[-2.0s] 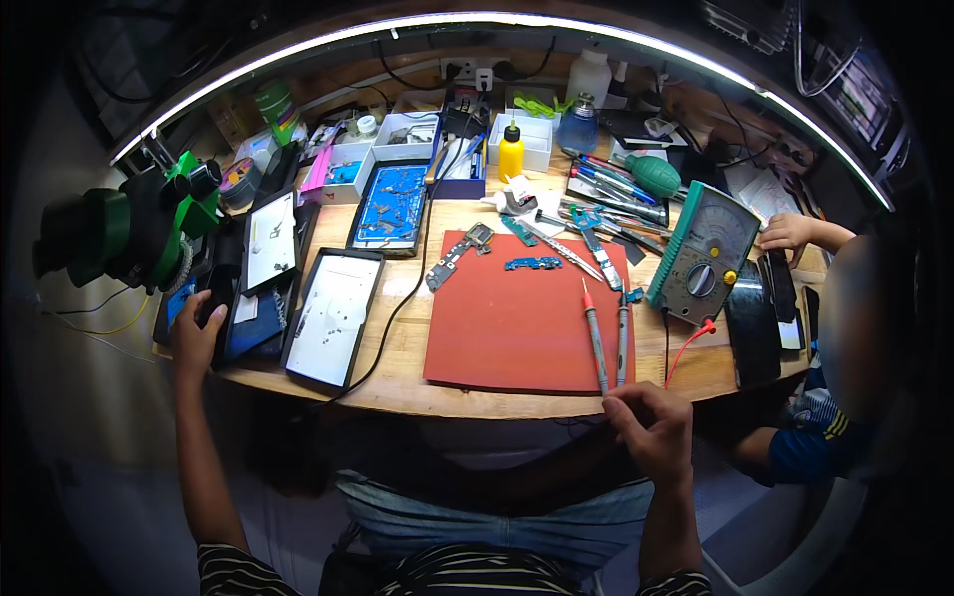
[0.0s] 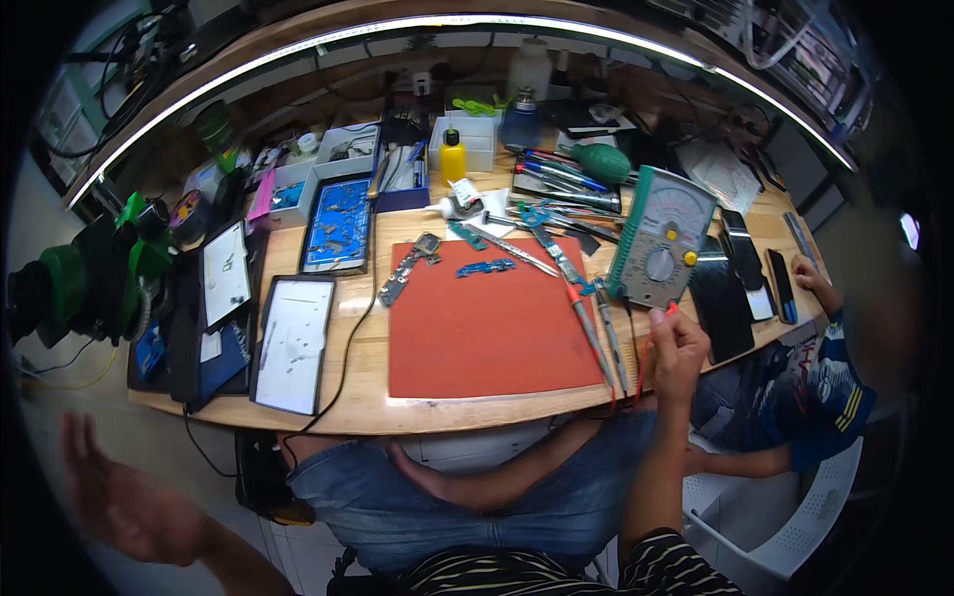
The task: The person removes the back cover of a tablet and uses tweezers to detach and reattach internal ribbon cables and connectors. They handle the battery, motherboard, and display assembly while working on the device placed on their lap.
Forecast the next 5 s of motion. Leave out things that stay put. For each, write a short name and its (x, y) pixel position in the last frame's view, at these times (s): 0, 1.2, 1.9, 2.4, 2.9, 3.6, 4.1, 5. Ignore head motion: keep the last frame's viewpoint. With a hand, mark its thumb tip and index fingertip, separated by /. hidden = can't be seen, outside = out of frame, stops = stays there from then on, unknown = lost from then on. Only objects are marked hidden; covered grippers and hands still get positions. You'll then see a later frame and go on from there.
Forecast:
small teal circuit board: (467, 235) (467, 235) (467, 235) (467, 235) (467, 235) (454, 240) (494, 349) (513, 386)
right hand: (654, 314)/(658, 342) (655, 318)/(661, 347) (631, 320)/(634, 342) (640, 317)/(647, 345) (640, 313)/(646, 342) (638, 314)/(643, 342) (593, 357)/(581, 366) (552, 374)/(534, 364)

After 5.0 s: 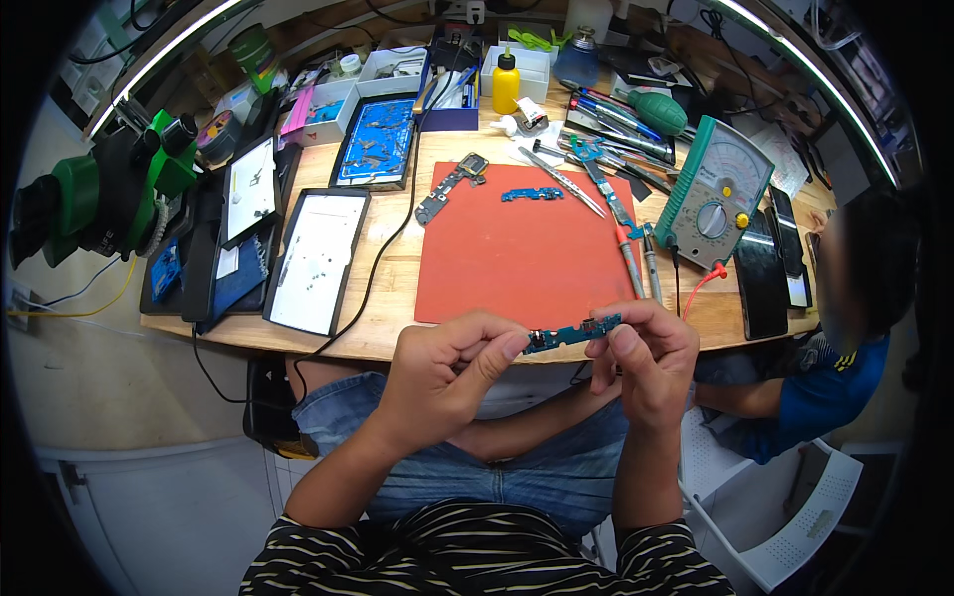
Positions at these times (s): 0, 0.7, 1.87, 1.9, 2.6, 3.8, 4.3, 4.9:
small teal circuit board: (571, 334) (565, 353) (581, 338) (581, 337) (562, 331) (497, 302) (500, 293) (493, 283)
black tablet screen panel: (762, 279) (762, 279) (762, 279) (762, 279) (762, 279) (755, 271) (762, 271) (800, 295)
left hand: (518, 343)/(523, 342) (532, 372)/(535, 350) (539, 349)/(553, 346) (539, 348)/(554, 345) (465, 315)/(471, 302) (495, 309)/(492, 310) (498, 299)/(497, 303) (487, 282)/(489, 294)
right hand: (617, 325)/(597, 313) (593, 348)/(579, 333) (592, 336)/(586, 331) (592, 334)/(587, 331) (578, 321)/(580, 312) (730, 271)/(771, 246) (740, 271)/(779, 248) (817, 287)/(804, 278)

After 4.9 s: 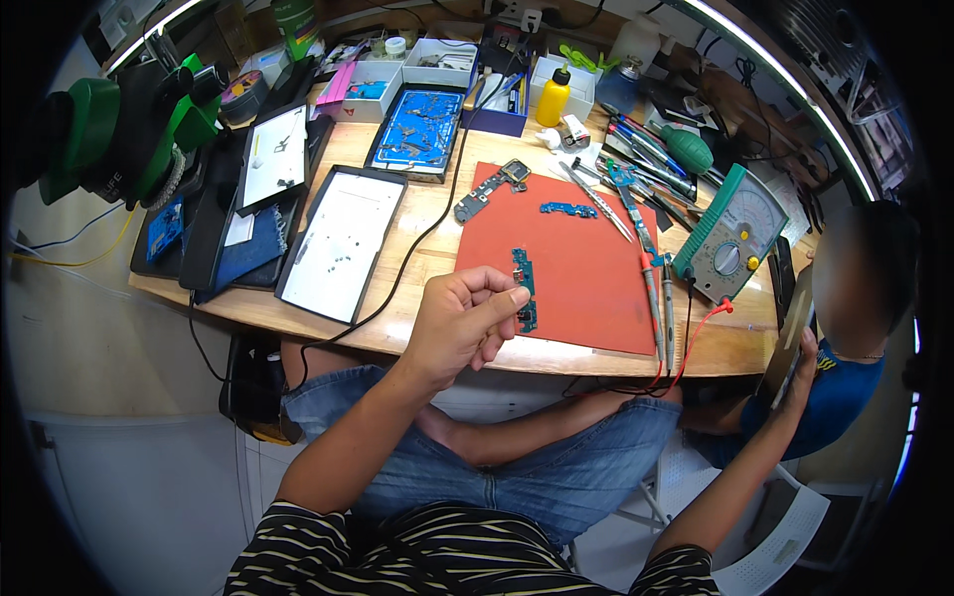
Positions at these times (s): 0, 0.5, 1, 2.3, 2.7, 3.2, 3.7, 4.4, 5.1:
small teal circuit board: (525, 291) (437, 288) hidden (634, 374) (635, 372) (637, 371) (635, 373) (637, 375) (650, 378)
black tablet screen panel: (790, 337) (529, 305) (525, 301) (535, 305) (534, 306) (540, 305) (540, 305) (490, 270) (527, 124)
tablet body with battery: (794, 340) hidden hidden hidden hidden hidden hidden (524, 302) (524, 302)
left hand: (523, 289)/(520, 301) (432, 292)/(429, 294) (562, 360)/(557, 351) (429, 364)/(485, 232) (422, 354)/(490, 223) (426, 351)/(495, 202) (435, 355)/(501, 207) (377, 312)/(400, 161) (455, 152)/(446, 64)
right hand: (806, 331)/(795, 321) (549, 382)/(562, 270) (599, 370)/(608, 288) (644, 364)/(634, 363) (643, 360)/(634, 361) (646, 358)/(638, 359) (644, 360)/(635, 361) (648, 360)/(638, 361) (659, 366)/(650, 367)

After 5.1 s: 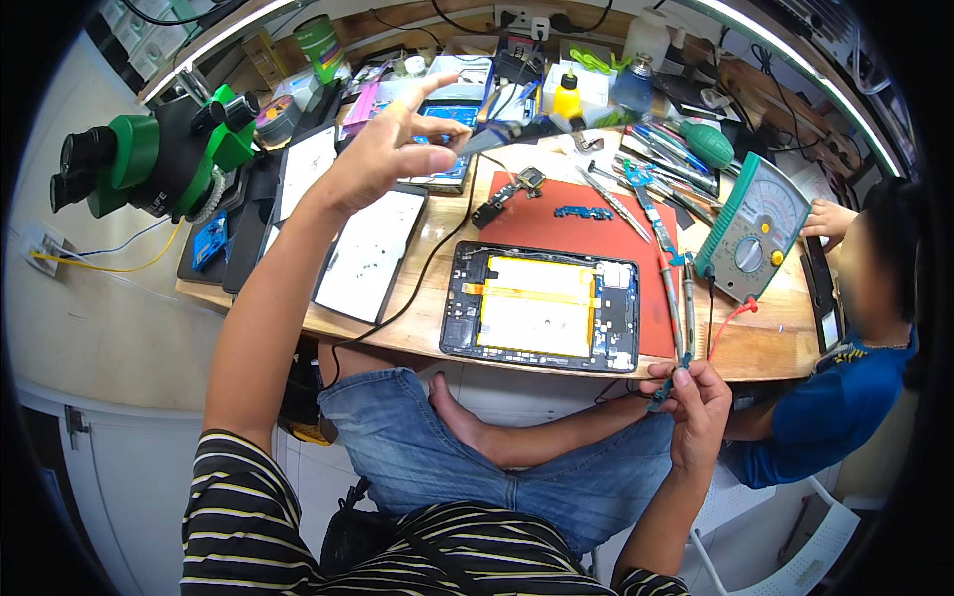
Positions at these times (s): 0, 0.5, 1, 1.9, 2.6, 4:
small teal circuit board: (671, 381) (670, 377) (660, 375) (499, 307) (462, 308) (443, 284)
black tablet screen panel: (529, 131) (399, 99) (344, 150) (352, 159) stops
left hand: (455, 164)/(452, 81) (324, 149)/(316, 97) (314, 199)/(283, 129) (477, 351)/(476, 339) (441, 325)/(438, 309) (437, 299)/(436, 240)
right hand: (679, 369)/(671, 370) (680, 363)/(673, 366) (671, 360)/(663, 363) (499, 311)/(494, 305) (468, 321)/(466, 301) (472, 320)/(486, 292)

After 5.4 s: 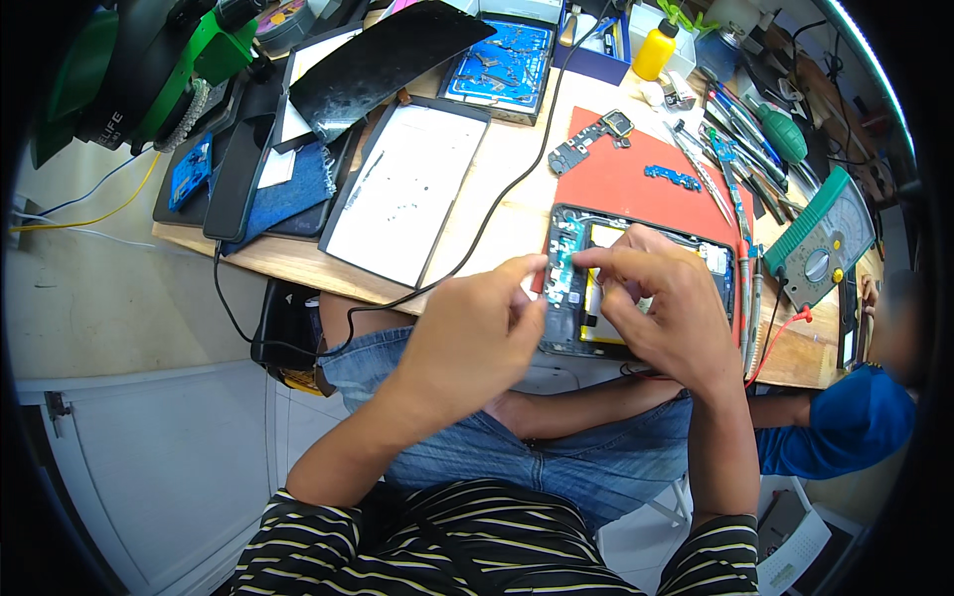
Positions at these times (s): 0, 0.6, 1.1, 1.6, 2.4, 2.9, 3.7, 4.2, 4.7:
metal tweezers: (705, 180) (705, 180) (705, 180) (705, 180) (705, 180) (705, 180) (705, 180) (705, 180) (734, 145)
left hand: (538, 305)/(544, 258) (558, 314)/(561, 240) (556, 239)/(562, 219) (581, 228)/(560, 215) (579, 216)/(559, 211) (533, 240)/(540, 229) (595, 235)/(575, 226) (591, 220)/(564, 230) (555, 227)/(546, 226)
right hand: (617, 282)/(584, 257) (604, 309)/(598, 273) (604, 310)/(589, 266) (602, 313)/(583, 273) (590, 328)/(582, 280) (664, 262)/(664, 238) (753, 219)/(752, 206) (745, 208)/(744, 200) (739, 182)/(735, 168)

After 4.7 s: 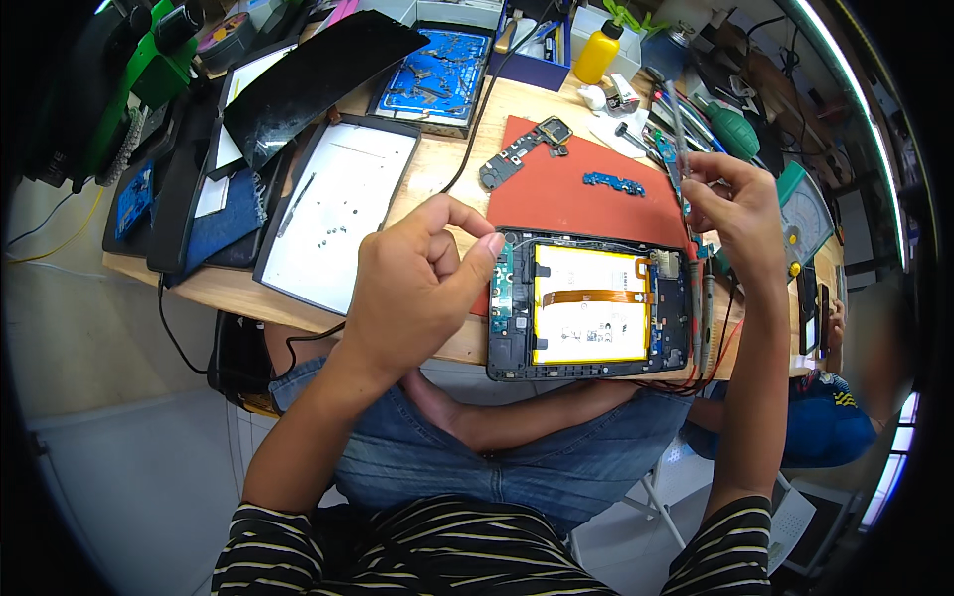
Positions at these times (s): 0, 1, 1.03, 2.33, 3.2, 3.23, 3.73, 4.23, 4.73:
metal tweezers: (680, 146) (606, 213) (602, 214) (714, 209) (698, 279) (695, 274) (643, 236) (671, 232) (634, 210)
left hand: (488, 243)/(480, 242) (481, 236)/(471, 237) (481, 235)/(471, 236) (482, 270)/(478, 247) (490, 286)/(497, 260) (490, 283)/(495, 253) (501, 271)/(501, 226) (506, 254)/(503, 242) (523, 253)/(514, 241)
right hand: (686, 184)/(682, 170) (565, 230)/(567, 216) (564, 229)/(566, 215) (720, 212)/(703, 219) (703, 239)/(645, 261) (706, 234)/(644, 258) (642, 230)/(636, 225) (686, 202)/(667, 212) (639, 192)/(611, 204)

